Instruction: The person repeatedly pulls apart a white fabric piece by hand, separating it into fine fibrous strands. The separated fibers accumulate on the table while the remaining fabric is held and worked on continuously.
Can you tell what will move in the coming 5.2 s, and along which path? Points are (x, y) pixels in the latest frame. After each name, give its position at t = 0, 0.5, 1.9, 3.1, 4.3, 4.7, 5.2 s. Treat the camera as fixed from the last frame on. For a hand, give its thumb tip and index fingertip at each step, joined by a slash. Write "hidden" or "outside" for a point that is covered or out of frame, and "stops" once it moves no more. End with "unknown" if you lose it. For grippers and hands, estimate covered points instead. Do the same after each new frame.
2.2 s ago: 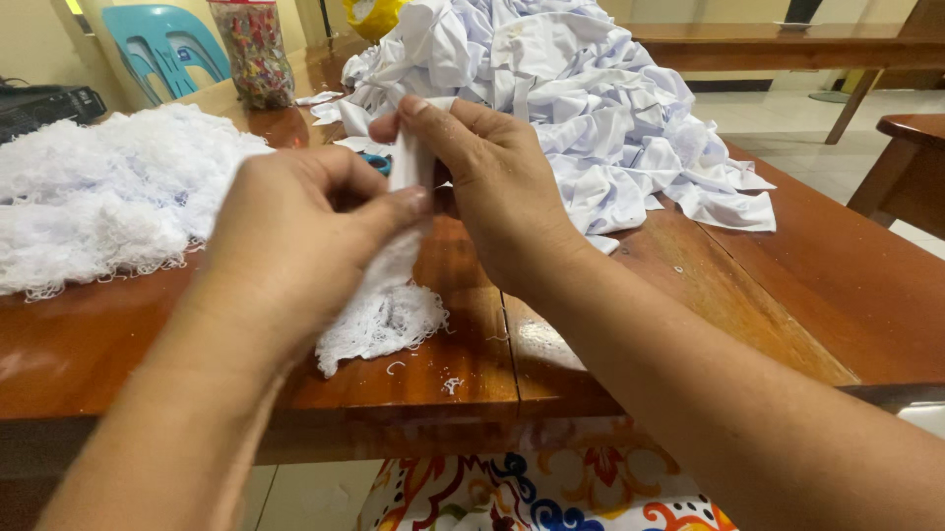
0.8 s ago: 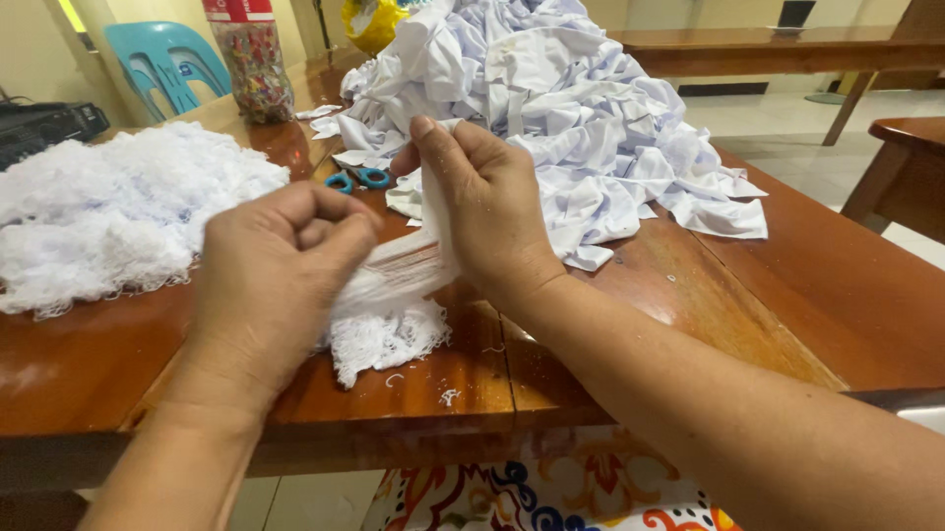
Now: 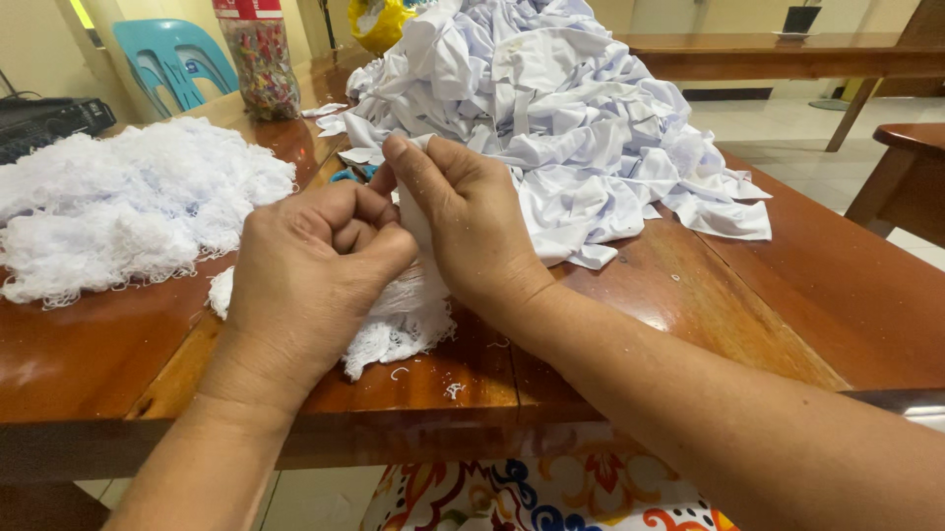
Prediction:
left hand: (401, 233)/(396, 248) (406, 235)/(402, 245) (390, 236)/(397, 247) (364, 228)/(368, 241) (386, 236)/(387, 247) (373, 228)/(371, 243) (327, 192)/(328, 202)
right hand: (396, 144)/(379, 191) (401, 144)/(384, 190) (396, 146)/(386, 195) (405, 139)/(391, 189) (398, 137)/(387, 185) (397, 145)/(387, 193) (416, 127)/(397, 180)

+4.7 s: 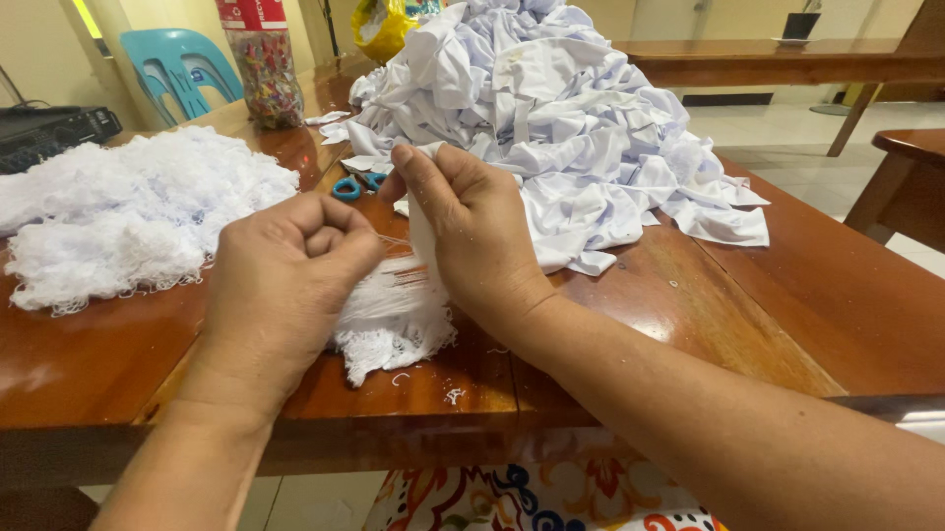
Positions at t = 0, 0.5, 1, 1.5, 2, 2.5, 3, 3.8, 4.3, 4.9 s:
white fabric strip: (422, 243) (433, 229) (442, 215) (466, 213) (441, 199) (443, 190) (438, 199) (425, 180) (439, 209) (451, 187)
small clump of white threads: (387, 336) (387, 336) (370, 325) (374, 329) (397, 334) (395, 333) (394, 333) (409, 340) (423, 350) (411, 341)
left hand: (379, 237)/(377, 252) (334, 202)/(335, 211) (285, 145)/(305, 176) (324, 139)/(339, 187) (429, 201)/(410, 253) (328, 126)/(367, 169) (418, 191)/(415, 225) (435, 196)/(455, 191) (468, 238)/(456, 233) (387, 190)/(405, 220)
right hand: (403, 156)/(393, 203) (422, 138)/(403, 190) (445, 130)/(419, 170) (469, 133)/(443, 166) (458, 134)/(438, 172) (467, 145)/(439, 174) (457, 146)/(435, 177) (469, 117)/(430, 188) (464, 134)/(436, 180) (469, 119)/(438, 155)

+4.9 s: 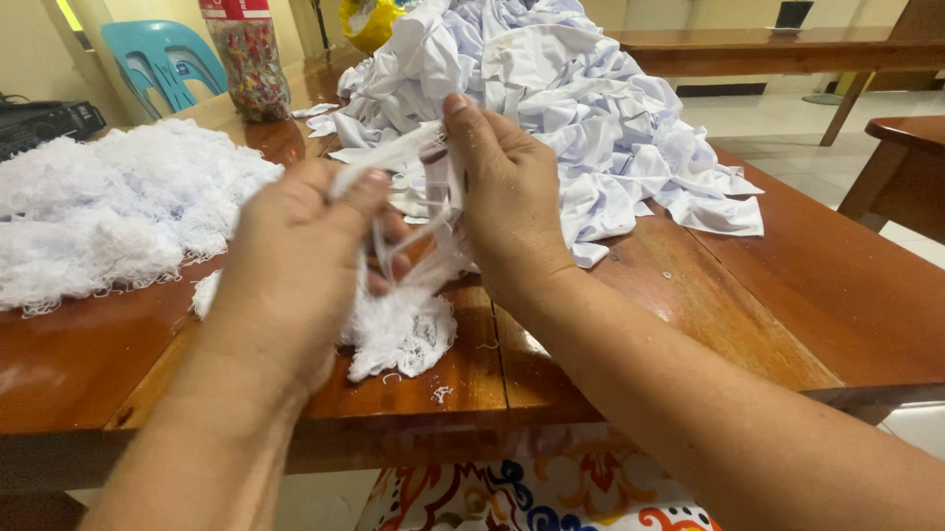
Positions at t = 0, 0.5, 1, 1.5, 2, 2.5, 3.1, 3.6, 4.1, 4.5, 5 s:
white fabric strip: (439, 170) (424, 171) (424, 162) (341, 188) (345, 158) (355, 171) (382, 158) (387, 163) (371, 167) (390, 210) (396, 130)
small clump of white threads: (399, 327) (403, 322) (386, 274) (356, 289) (350, 301) (318, 321) (331, 322) (331, 322) (331, 322) (331, 322) (285, 325)
left hand: (372, 173)/(392, 204) (442, 199)/(448, 236) (278, 131)/(326, 145) (213, 107)/(248, 120) (242, 63)/(294, 76) (177, 116)/(210, 188) (253, 140)/(248, 139) (364, 136)/(388, 163) (383, 129)/(399, 122) (389, 195)/(379, 161) (154, 183)/(165, 195)
right hand: (457, 99)/(425, 138) (457, 99)/(424, 136) (454, 111)/(430, 143) (372, 175)/(351, 220) (375, 168)/(330, 217) (428, 123)/(402, 133) (433, 97)/(385, 82) (443, 147)/(415, 165) (413, 142)/(400, 175) (427, 103)/(409, 107) (538, 104)/(536, 35)

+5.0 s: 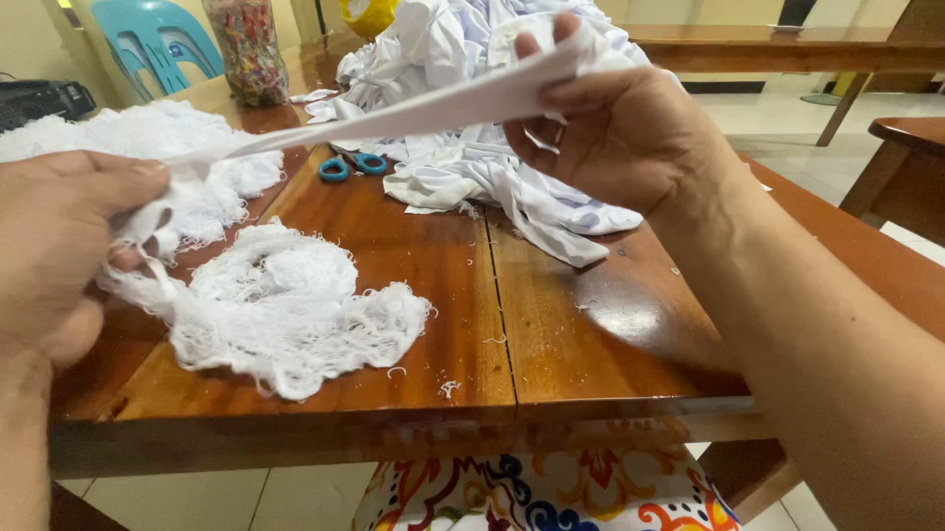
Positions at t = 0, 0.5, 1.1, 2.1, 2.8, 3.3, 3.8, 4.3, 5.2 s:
white fabric strip: (406, 118) (399, 282) (421, 163) (430, 204) (443, 204) (424, 197) (430, 217) (444, 210) (474, 191)
small clump of white threads: (288, 317) (295, 323) (349, 318) stops
left hand: (156, 168)/(166, 181) (212, 144)/(227, 160) (433, 108)/(442, 100) (325, 184)/(323, 185) (329, 120)/(345, 159) (410, 77)/(409, 90) (451, 80)/(459, 95) (435, 153)/(428, 170) (481, 236)/(474, 252)
right hand: (554, 94)/(554, 23) (525, 139)/(514, 125) (450, 68)/(424, 103) (445, 98)/(421, 98) (447, 129)/(436, 104) (428, 132)/(434, 130) (425, 139)/(414, 163) (449, 115)/(421, 131) (484, 80)/(450, 130)

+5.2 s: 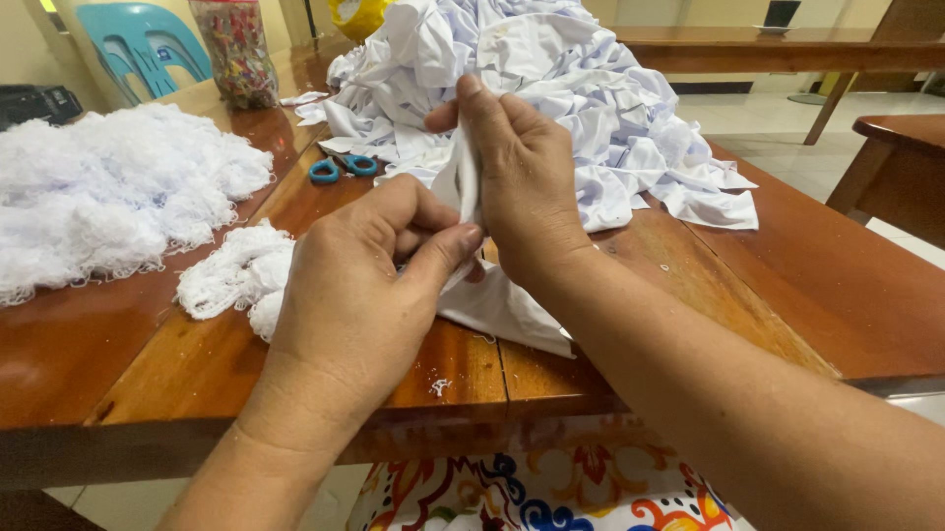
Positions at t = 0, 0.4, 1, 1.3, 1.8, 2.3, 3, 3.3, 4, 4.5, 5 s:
white fabric strip: (461, 192) (439, 234) (438, 231) (437, 226) (439, 229) (437, 224) (445, 239) (440, 224) (445, 219) (447, 226) (453, 229)
left hand: (468, 236)/(461, 252) (425, 166)/(433, 178) (427, 186)/(417, 201) (414, 194)/(419, 213) (402, 190)/(410, 205) (399, 187)/(405, 204) (437, 213)/(438, 227) (396, 191)/(404, 202) (378, 192)/(383, 204) (430, 219)/(419, 226) (442, 183)/(447, 221)
right hand: (470, 84)/(437, 133) (437, 77)/(404, 132) (432, 97)/(403, 148) (441, 94)/(408, 149) (446, 91)/(413, 146) (444, 94)/(414, 153) (433, 105)/(410, 160) (441, 104)/(415, 162) (445, 99)/(417, 159) (442, 106)/(415, 158) (463, 90)/(426, 141)

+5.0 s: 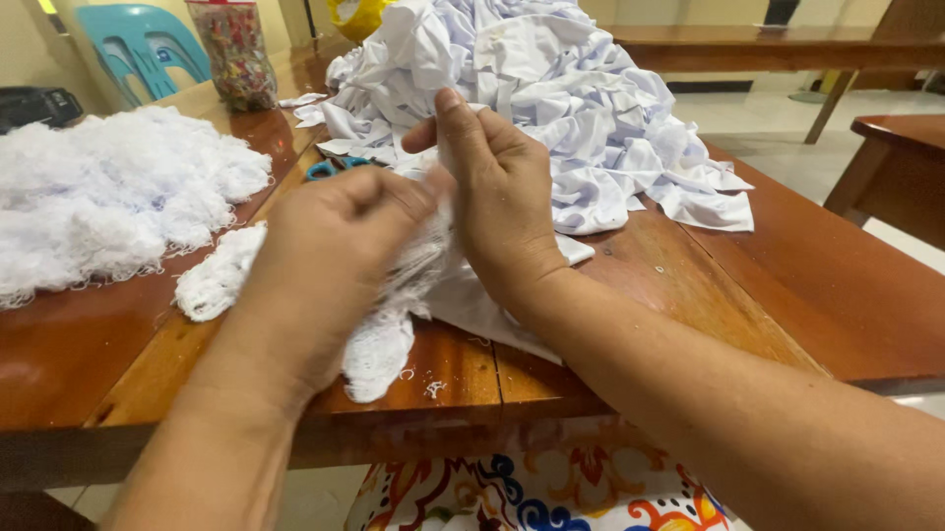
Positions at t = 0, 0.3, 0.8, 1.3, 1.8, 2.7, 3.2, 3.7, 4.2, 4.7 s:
white fabric strip: (442, 236) (428, 243) (440, 223) (460, 206) (454, 218) (394, 222) (420, 211) (436, 207) (434, 229) (432, 255)
small clump of white threads: (374, 347) (340, 333) (342, 336) (364, 362) (347, 325) (343, 320) (365, 334) stops
left hand: (428, 191)/(435, 227) (280, 124)/(280, 139) (362, 172)/(363, 209) (464, 265)/(463, 264) (335, 171)/(351, 211) (404, 146)/(410, 134) (403, 211)/(404, 224) (427, 225)/(416, 223) (399, 190)/(415, 200) (428, 203)/(418, 224)
right hand: (447, 98)/(413, 149) (445, 105)/(409, 155) (453, 105)/(423, 153) (482, 104)/(451, 135) (505, 100)/(473, 122) (417, 118)/(401, 162) (455, 105)/(418, 130) (449, 89)/(422, 125) (441, 106)/(424, 155) (413, 127)/(407, 174)

